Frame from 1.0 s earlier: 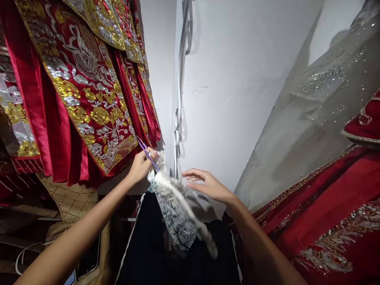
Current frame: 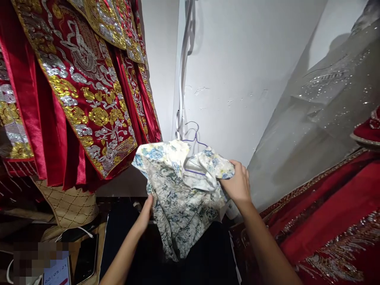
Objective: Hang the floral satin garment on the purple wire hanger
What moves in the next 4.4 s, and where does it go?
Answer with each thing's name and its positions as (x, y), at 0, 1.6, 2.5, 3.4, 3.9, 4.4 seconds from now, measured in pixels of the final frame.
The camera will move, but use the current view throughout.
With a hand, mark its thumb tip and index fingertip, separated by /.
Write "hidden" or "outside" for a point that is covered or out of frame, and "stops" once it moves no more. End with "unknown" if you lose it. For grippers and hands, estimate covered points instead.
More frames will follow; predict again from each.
floral satin garment: (181, 194) (174, 192) (171, 194) (181, 193) (175, 195) (176, 192)
purple wire hanger: (195, 149) (171, 163) stops
black smartphone with dark screen: (87, 256) (87, 256) (85, 253) (88, 254) (90, 255) (81, 227)
left hand: (155, 194)/(158, 190) (99, 244)/(84, 242) (98, 248)/(79, 247) unknown
right hand: (220, 175)/(228, 162) (181, 223)/(183, 237) (175, 224)/(176, 237) (180, 225)/(181, 238) (176, 225)/(178, 239) (177, 224)/(177, 237)

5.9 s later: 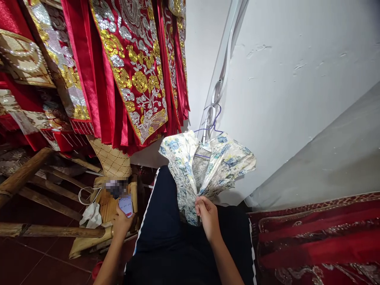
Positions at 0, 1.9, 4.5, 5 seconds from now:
floral satin garment: (201, 170) (204, 173) (220, 180) (221, 178)
purple wire hanger: (211, 136) (211, 136) (218, 134) (224, 132)
smartphone with lit screen: (125, 207) (143, 211) stops
left hand: (133, 212)/(117, 206) (175, 164)/(177, 170) (183, 136)/(182, 131) (184, 141)/(186, 141)
right hand: (197, 198)/(197, 209) (195, 192)/(195, 201) (276, 165)/(271, 167) (286, 148)/(263, 153)

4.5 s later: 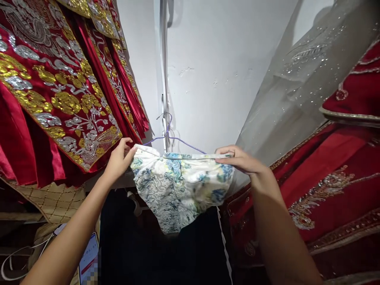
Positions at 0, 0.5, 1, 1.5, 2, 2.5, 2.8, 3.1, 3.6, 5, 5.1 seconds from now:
floral satin garment: (177, 186) (178, 184) (184, 202) (147, 204) (167, 175) (164, 179) (153, 183) (164, 179) (166, 179) (165, 184) (165, 184)
purple wire hanger: (169, 142) (170, 142) (175, 147) (134, 166) (162, 137) (160, 145) stops
left hand: (137, 151)/(137, 146) (139, 155)/(143, 154) (166, 159)/(171, 156) (118, 167)/(123, 164) (156, 171)/(150, 168) (150, 182)/(152, 186) (151, 186)/(150, 177) (164, 205)/(165, 197) (168, 206)/(166, 211) (156, 170)/(157, 160) (161, 157)/(163, 154)
right hand: (213, 161)/(212, 163) (217, 146)/(206, 153) (217, 201)/(201, 183) (189, 161)/(189, 166) (209, 139)/(206, 146) (188, 180)/(186, 182) (160, 194)/(162, 206) (162, 197)/(162, 206) (162, 178)/(166, 188) (167, 156)/(166, 161) (167, 156)/(168, 161)

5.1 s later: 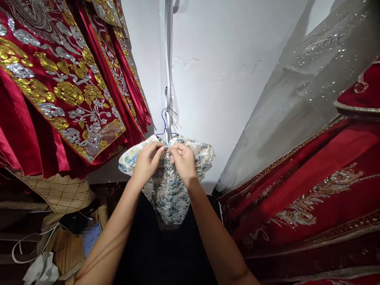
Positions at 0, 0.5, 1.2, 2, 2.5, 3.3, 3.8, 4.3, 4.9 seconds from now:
floral satin garment: (168, 178) (158, 172) (164, 213) (160, 186) (174, 182) (173, 174) (109, 232) (168, 171) (157, 175)
purple wire hanger: (166, 135) (166, 135) (166, 135) (169, 146) (167, 138) (159, 129) (122, 170) (177, 133) (170, 140)
left hand: (164, 151)/(166, 148) (122, 177)/(124, 181) (166, 178)/(173, 174) (128, 166)/(132, 167) (137, 146)/(144, 144) (138, 140)/(138, 139) (155, 139)/(166, 144) (153, 172)/(153, 167) (156, 194)/(158, 189)
right hand: (171, 150)/(171, 155) (161, 186)/(161, 192) (169, 184)/(162, 187) (184, 171)/(185, 172) (212, 154)/(208, 146) (232, 134)/(205, 137) (169, 179)/(167, 152) (196, 156)/(198, 135) (163, 191)/(165, 201)

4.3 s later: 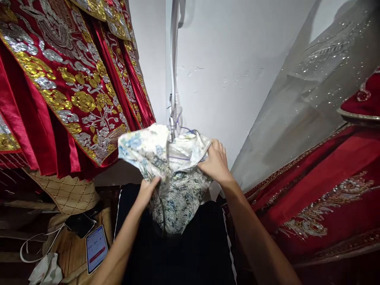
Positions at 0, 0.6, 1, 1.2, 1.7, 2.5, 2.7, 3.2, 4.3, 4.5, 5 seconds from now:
floral satin garment: (172, 176) (161, 180) (163, 180) (163, 181) (172, 176) (170, 184) (171, 182) (181, 180) (173, 207) (176, 215) (164, 198)
purple wire hanger: (181, 139) (175, 146) stops
left hand: (157, 176)/(157, 171) (160, 198)/(161, 193) (162, 197)/(163, 193) (162, 197)/(163, 194) (173, 203)/(172, 198) (173, 155)/(176, 153) (154, 146)/(156, 146) (160, 184)/(156, 186) (169, 183)/(174, 174) (167, 197)/(168, 207) (137, 194)/(133, 198)
right hand: (199, 161)/(201, 141) (167, 196)/(168, 205) (170, 197)/(171, 204) (170, 197)/(172, 206) (172, 202)/(173, 210) (175, 154)/(172, 161) (174, 162)/(173, 170) (174, 199)/(175, 209) unknown

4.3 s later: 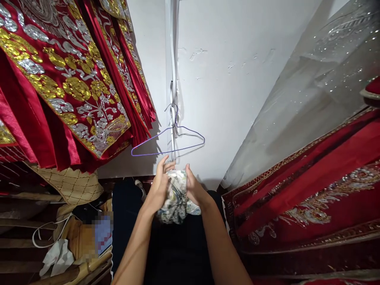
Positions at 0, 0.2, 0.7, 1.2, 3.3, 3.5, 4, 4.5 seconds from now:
floral satin garment: (176, 196) (179, 203) (166, 188) (176, 186) (181, 174) (186, 170) (182, 218) (157, 190)
purple wire hanger: (171, 139) (171, 139) (171, 139) (171, 139) (175, 133) (179, 128) (181, 150) (138, 157)
left hand: (171, 173)/(176, 164) (169, 187)/(170, 196) (139, 185)/(136, 188) (148, 169)/(144, 171) (145, 141)/(142, 144) (147, 135)/(148, 137) (186, 159)/(190, 155) (133, 155)/(134, 160)

